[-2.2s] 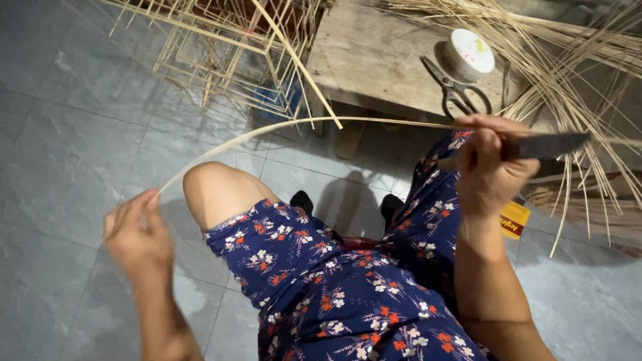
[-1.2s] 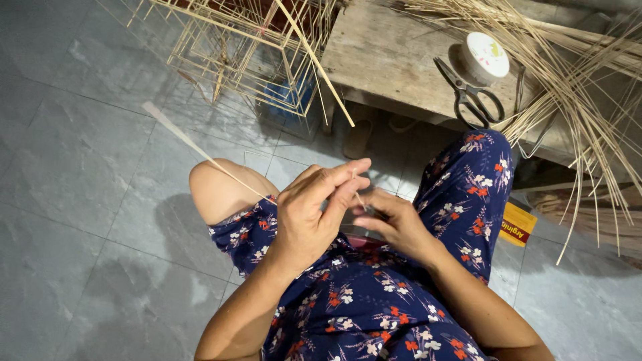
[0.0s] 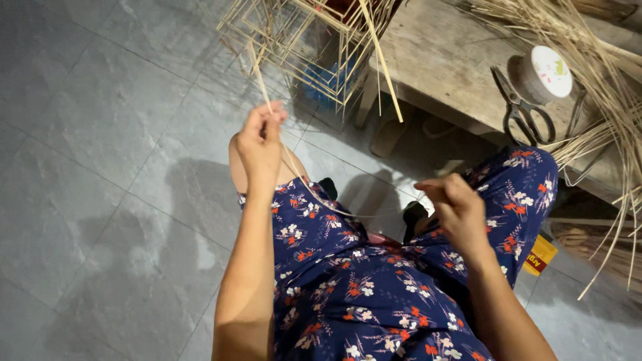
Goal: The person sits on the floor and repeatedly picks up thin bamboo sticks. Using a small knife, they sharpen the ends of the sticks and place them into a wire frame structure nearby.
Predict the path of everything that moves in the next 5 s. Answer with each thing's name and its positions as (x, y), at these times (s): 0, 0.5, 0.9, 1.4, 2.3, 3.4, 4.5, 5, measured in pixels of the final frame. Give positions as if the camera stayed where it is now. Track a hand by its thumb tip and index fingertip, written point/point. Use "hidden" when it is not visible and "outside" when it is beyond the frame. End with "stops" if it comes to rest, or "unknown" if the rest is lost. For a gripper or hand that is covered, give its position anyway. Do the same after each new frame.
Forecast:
small knife with wooden handle: (441, 196) (439, 182) (463, 190) (448, 205) (447, 221) (444, 216) (438, 215) (459, 216)
thin bamboo strip: (313, 196) (332, 214) (354, 232) (281, 179) (281, 162) (267, 155) (247, 154) (268, 163)
left hand: (277, 116)/(277, 106) (333, 139)/(336, 121) (354, 144)/(354, 128) (383, 169)/(376, 138) (426, 187)/(432, 176) (414, 184)/(438, 164) (415, 185)/(412, 177) (428, 201)/(438, 178)
right hand: (427, 195)/(419, 188) (429, 185)/(422, 178) (443, 191)/(444, 178) (413, 211)/(416, 203) (460, 223)/(439, 178) (456, 216)/(440, 180) (446, 211)/(430, 183) (479, 207)/(452, 178)

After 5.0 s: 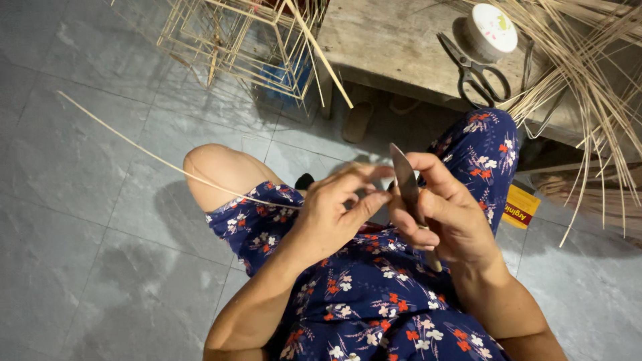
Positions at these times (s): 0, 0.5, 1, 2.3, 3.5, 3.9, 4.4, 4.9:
small knife with wooden handle: (412, 204) (487, 190) (410, 171) (404, 192) (388, 200) (387, 199) (385, 196) (384, 187)
thin bamboo strip: (216, 187) (266, 195) (243, 174) (375, 162) (368, 170) stops
left hand: (382, 194)/(386, 170) (225, 152)/(171, 147) (201, 139)/(199, 126) (371, 166)/(370, 148) (364, 167)/(364, 153) (361, 167)/(363, 150) (355, 172)/(361, 152) (361, 171)/(364, 155)
right hand: (427, 192)/(401, 167) (514, 183)/(481, 175) (409, 167)/(408, 138) (418, 184)/(392, 144) (399, 191)/(378, 154) (398, 191)/(377, 154) (393, 191)/(375, 159) (392, 184)/(378, 155)

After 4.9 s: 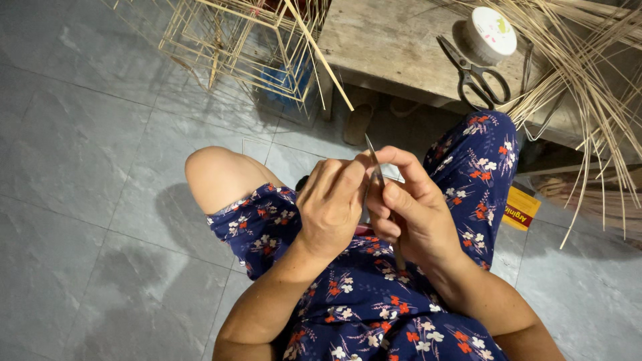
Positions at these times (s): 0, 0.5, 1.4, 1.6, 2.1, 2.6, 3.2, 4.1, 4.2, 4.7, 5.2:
small knife with wooden handle: (383, 191) (390, 198) (391, 214) (389, 214) (401, 220) (397, 217) (394, 218) (394, 216) (394, 215) (399, 209) (401, 209)
thin bamboo strip: (369, 170) (369, 171) (363, 163) (363, 164) (374, 167) (372, 163) (369, 163) (367, 162) (366, 162) (364, 161) (361, 160)
right hand: (391, 188)/(377, 159) (402, 179)/(376, 160) (393, 200)/(372, 161) (392, 202)/(372, 163) (410, 213)/(384, 168) (404, 206)/(384, 165) (399, 205)/(381, 165) (399, 202)/(381, 166) (398, 200)/(380, 166) (403, 184)/(376, 157) (404, 179)/(371, 158)

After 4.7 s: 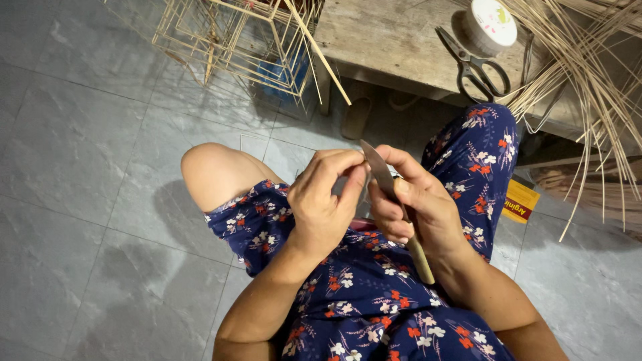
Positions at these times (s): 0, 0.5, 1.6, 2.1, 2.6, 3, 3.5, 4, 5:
small knife with wooden handle: (399, 208) (401, 207) (382, 204) (379, 209) (385, 207) (378, 205) (364, 211) (373, 202) (381, 213)
thin bamboo strip: (363, 158) (360, 157) (338, 146) (331, 150) (342, 139) (308, 123) (291, 118) (305, 143) (180, 113)
left hand: (362, 162)/(358, 154) (356, 161)/(354, 159) (321, 143)/(316, 136) (313, 133)/(318, 132) (346, 153)/(350, 144) (327, 138)/(328, 127) (308, 130)/(311, 125) (319, 139)/(320, 130) (238, 118)/(245, 113)
right hand: (404, 182)/(376, 154) (404, 177)/(370, 155) (368, 181)/(351, 152) (359, 182)/(344, 164) (361, 176)/(345, 159) (352, 178)/(336, 163) (344, 187)/(329, 176) (349, 177)/(336, 163) (358, 194)/(350, 183)

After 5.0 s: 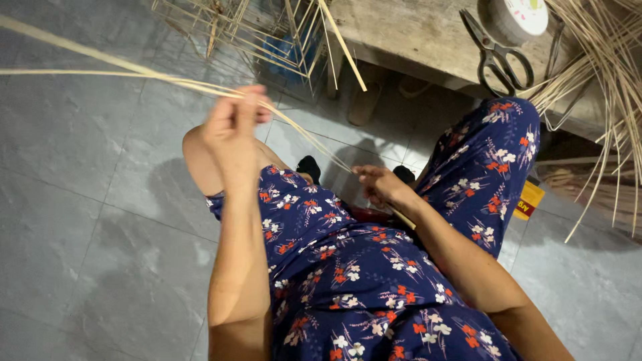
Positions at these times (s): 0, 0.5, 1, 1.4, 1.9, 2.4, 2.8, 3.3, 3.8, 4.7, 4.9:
small knife with wooden handle: (386, 203) (406, 182) (556, 110) (496, 98) (431, 85) (377, 75) (422, 129) (451, 178) (442, 200) (430, 199) (427, 199)
thin bamboo strip: (186, 83) (202, 108) (354, 13) hidden hidden hidden hidden hidden hidden hidden hidden
thin bamboo strip: (327, 44) (327, 44) (327, 44) (327, 44) (327, 44) outside outside (241, 81) (400, 144) (404, 148) (404, 147)
left hand: (250, 94)/(257, 89) (227, 109)/(230, 103) (382, 134)/(386, 107) (353, 137)/(357, 128) (317, 125)/(322, 122) (316, 130)/(321, 127) (324, 141)/(324, 131) (394, 164)/(405, 144) (396, 155)/(409, 123) (398, 161)/(411, 130) (395, 156)/(409, 131)
right hand: (365, 182)/(356, 170) (393, 181)/(381, 162) (611, 73)/(537, 69) outside (529, 43)/(516, 26) (342, 54)/(339, 67) (391, 122)/(381, 123) (429, 163)/(409, 161) (453, 179)/(433, 129) (433, 170)/(416, 142) (429, 170)/(414, 143)

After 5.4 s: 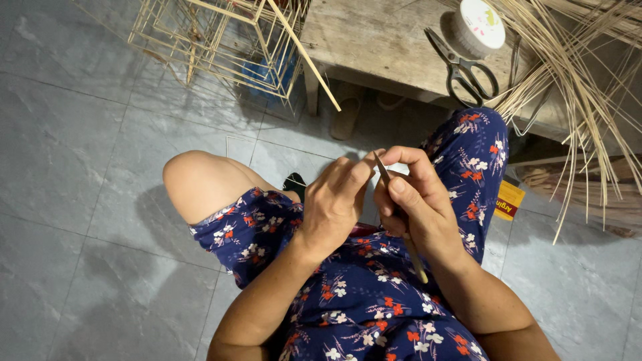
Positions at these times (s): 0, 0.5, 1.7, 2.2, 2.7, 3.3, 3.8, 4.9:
small knife with wooden handle: (399, 212) (392, 216) (379, 217) (387, 209) (389, 212) hidden hidden (390, 132)
thin bamboo strip: (375, 163) (363, 172) (250, 123) (155, 148) (71, 174) (269, 123) hidden hidden
long bamboo strip: (305, 54) (305, 54) (305, 54) (305, 54) (305, 54) (305, 54) (305, 54) (264, 30)
left hand: (365, 175)/(375, 152) (357, 176)/(347, 141) (256, 126)/(268, 125) (57, 142)/(88, 142) outside/(23, 182) (256, 135)/(265, 124) (299, 148)/(303, 139) (356, 142)/(362, 132)
right hand: (396, 181)/(384, 161) (380, 176)/(368, 161) (343, 182)/(340, 181) (355, 176)/(354, 176) (357, 173)/(358, 167) (407, 159)/(407, 152) outside (368, 128)/(364, 124)

